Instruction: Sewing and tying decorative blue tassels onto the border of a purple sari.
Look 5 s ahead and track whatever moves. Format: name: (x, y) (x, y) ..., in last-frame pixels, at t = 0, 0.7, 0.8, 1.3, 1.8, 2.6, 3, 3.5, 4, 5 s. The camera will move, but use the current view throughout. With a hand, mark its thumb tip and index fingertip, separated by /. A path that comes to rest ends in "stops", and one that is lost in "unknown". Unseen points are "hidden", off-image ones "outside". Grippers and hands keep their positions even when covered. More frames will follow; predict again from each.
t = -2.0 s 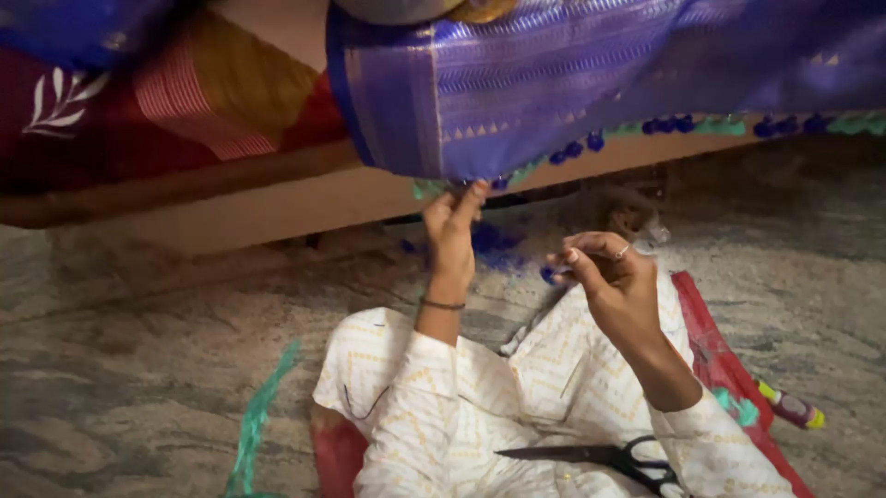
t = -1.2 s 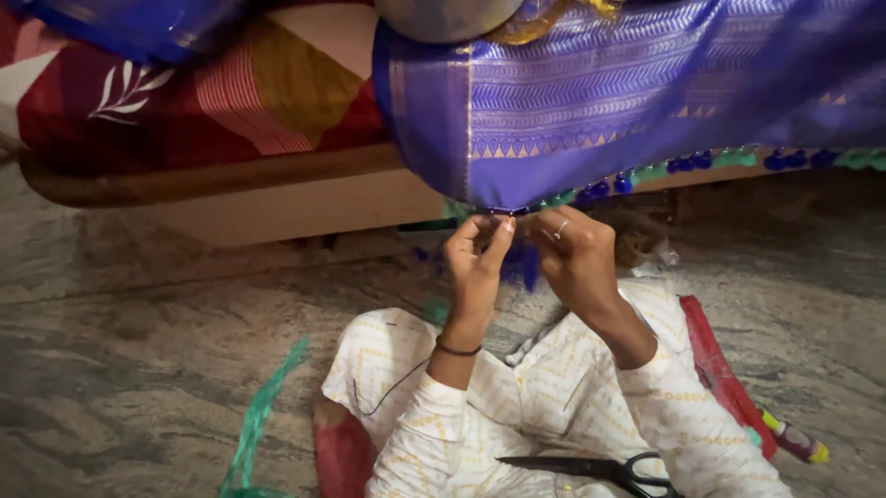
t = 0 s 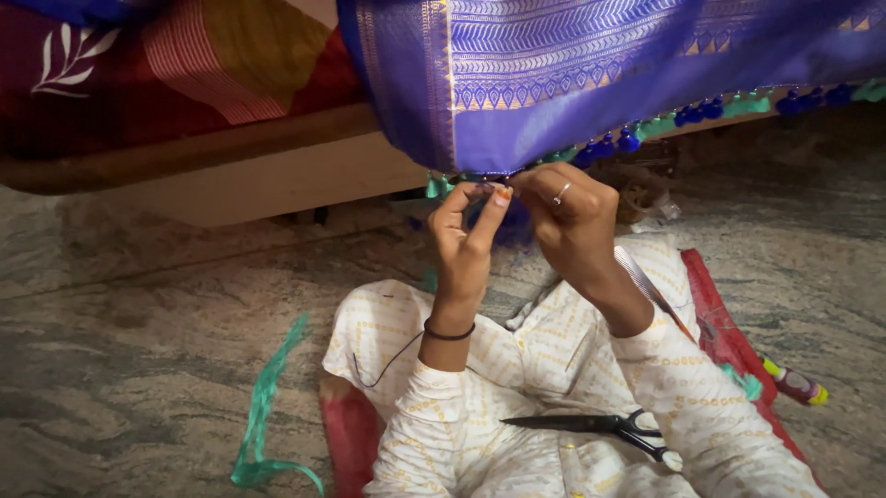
left hand: (503, 193)/(505, 194) (502, 194)/(506, 195) (503, 193)/(507, 196) (499, 191)/(501, 193) (495, 198)/(490, 196) (488, 196)/(492, 191) (489, 196)/(493, 193) (495, 198)/(486, 199) (493, 199)/(484, 198) (494, 198)/(492, 198)

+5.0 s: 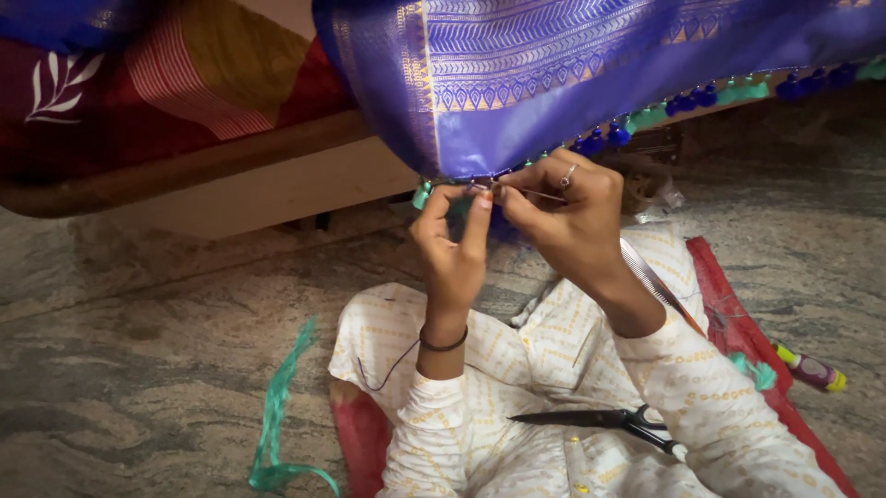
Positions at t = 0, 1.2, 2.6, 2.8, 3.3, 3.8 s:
purple sari: (543, 64) (545, 67) (567, 59) (571, 59) (551, 53) (552, 52)
blue tassel thread bundle: (501, 224) (502, 225) (530, 246) (519, 235) (507, 232) (509, 234)
sewing needle: (537, 194) (538, 193) hidden hidden hidden (527, 127)
left hand: (485, 195)/(483, 195) (489, 197)/(487, 193) (515, 191)/(527, 174) (510, 192)/(526, 177) (500, 187)/(522, 166) (501, 175)/(518, 166)
right hand: (507, 187)/(511, 179) (509, 189)/(513, 178) (534, 171)/(517, 161) (531, 162)/(517, 156) (524, 149)/(511, 149) (503, 164)/(493, 151)

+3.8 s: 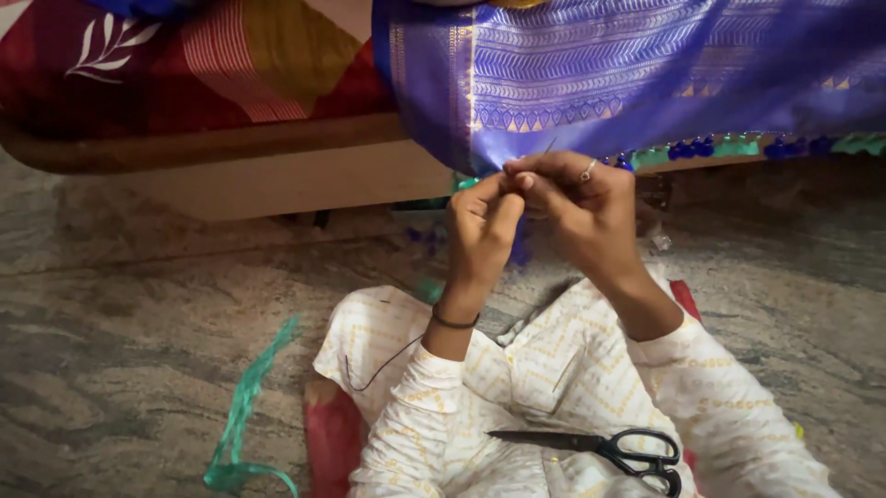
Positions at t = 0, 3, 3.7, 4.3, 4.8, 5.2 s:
blue tassel thread bundle: (519, 246) (596, 131) (512, 230) (517, 220) (519, 246) (526, 209)
sewing needle: (548, 148) (675, 380) stops
left hand: (517, 190)/(533, 183) (519, 190)/(517, 167) (506, 210)/(485, 218) (512, 206)/(495, 218) (495, 221)/(481, 214) (514, 187)/(539, 195)
right hand: (524, 179)/(515, 165) (859, 161)/(850, 166) (544, 221)/(535, 210) (542, 224)/(552, 215) (524, 206)/(511, 211) (529, 221)/(512, 226)

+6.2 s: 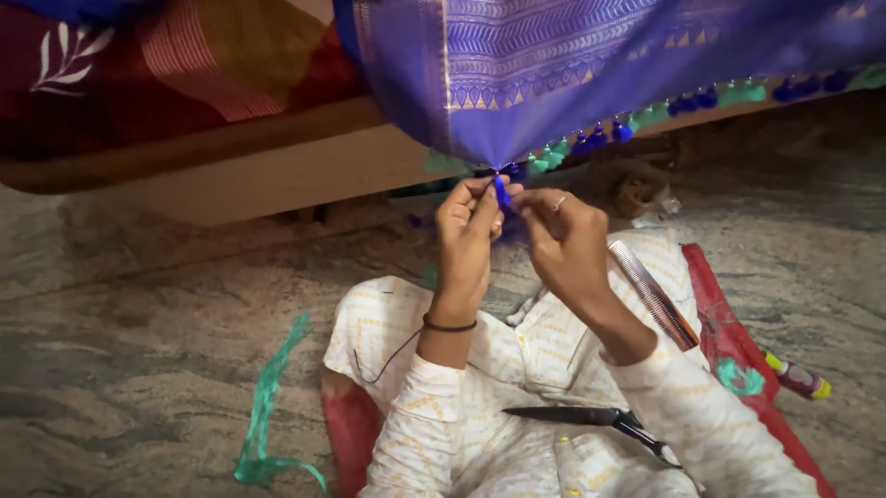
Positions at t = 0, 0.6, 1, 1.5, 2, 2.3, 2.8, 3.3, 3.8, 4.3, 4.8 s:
purple sari: (555, 62) (555, 48) (550, 62) (546, 74) (551, 60) (555, 50) (557, 50) (560, 51) (547, 41) (560, 34) (568, 37)
blue tassel thread bundle: (503, 196) (507, 194) (495, 207) (510, 186) (498, 202) (498, 179) (498, 197) (507, 206) (496, 191) (518, 191) (508, 216)
brown comb: (653, 295) (653, 295) (653, 295) (651, 264) (597, 194) (584, 188) (591, 227) (618, 219) (550, 317) stops
left hand: (496, 186)/(506, 180) (485, 188)/(476, 178) (500, 160)/(513, 168) (502, 161)/(520, 162) (488, 156)/(504, 159) (491, 153)/(506, 157) (495, 159)/(510, 162) (501, 166)/(519, 169) (499, 181)/(513, 181) (494, 189)/(487, 171) (508, 178)/(519, 181)
right hand: (531, 209)/(523, 195) (505, 181)/(498, 179) (501, 192)/(494, 186) (636, 276)/(651, 255) (555, 186)/(525, 162) (561, 192)/(523, 172) (562, 205)/(552, 188) (560, 211)/(536, 200) (561, 255)/(544, 241) (511, 182)/(501, 187) (517, 195)/(514, 185)

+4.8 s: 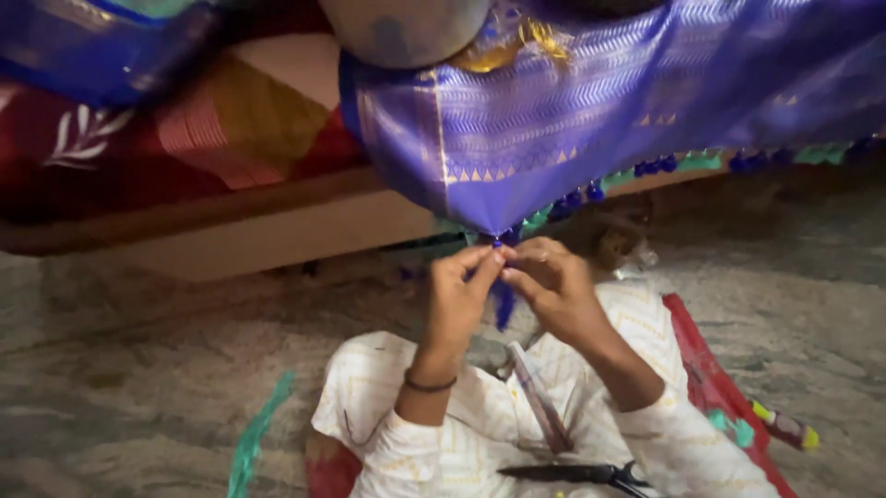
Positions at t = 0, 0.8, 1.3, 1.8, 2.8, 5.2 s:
blue tassel thread bundle: (503, 288) (501, 298) (504, 278) (504, 282) (490, 258) (507, 259)
thin gold thread strand: hidden (610, 59) (676, 132) (713, 128) hidden hidden
left hand: (501, 253)/(512, 255) (500, 258)/(503, 254) (498, 256)/(502, 252) (495, 255)/(500, 253) (487, 244)/(492, 242) (502, 236)/(502, 235)
right hand: (511, 268)/(508, 257) (618, 59)/(614, 59) (694, 131)/(677, 142) (729, 122)/(712, 138) outside unknown

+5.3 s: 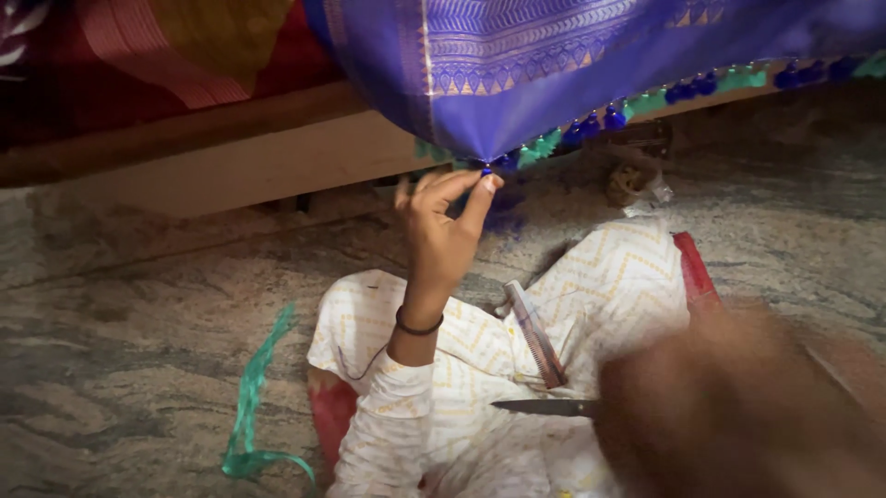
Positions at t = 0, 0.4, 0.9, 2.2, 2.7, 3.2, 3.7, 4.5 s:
purple sari: (540, 53) (557, 57) (551, 48) (545, 38) (543, 48) (536, 35) (537, 46) (529, 47)
blue tassel thread bundle: (498, 208) (500, 226) (479, 208) (474, 211) (486, 222) (488, 207) (483, 216) (479, 190)
thin gold thread strand: hidden (513, 191) hidden hidden (487, 181) (484, 181) (482, 181) (476, 186)
left hand: (490, 181)/(491, 179) (498, 192)/(512, 193) (492, 189)/(492, 181) (484, 185)/(479, 179) (481, 191)/(497, 195) (480, 189)/(476, 183) (482, 192)/(491, 193) (476, 199)/(471, 185)

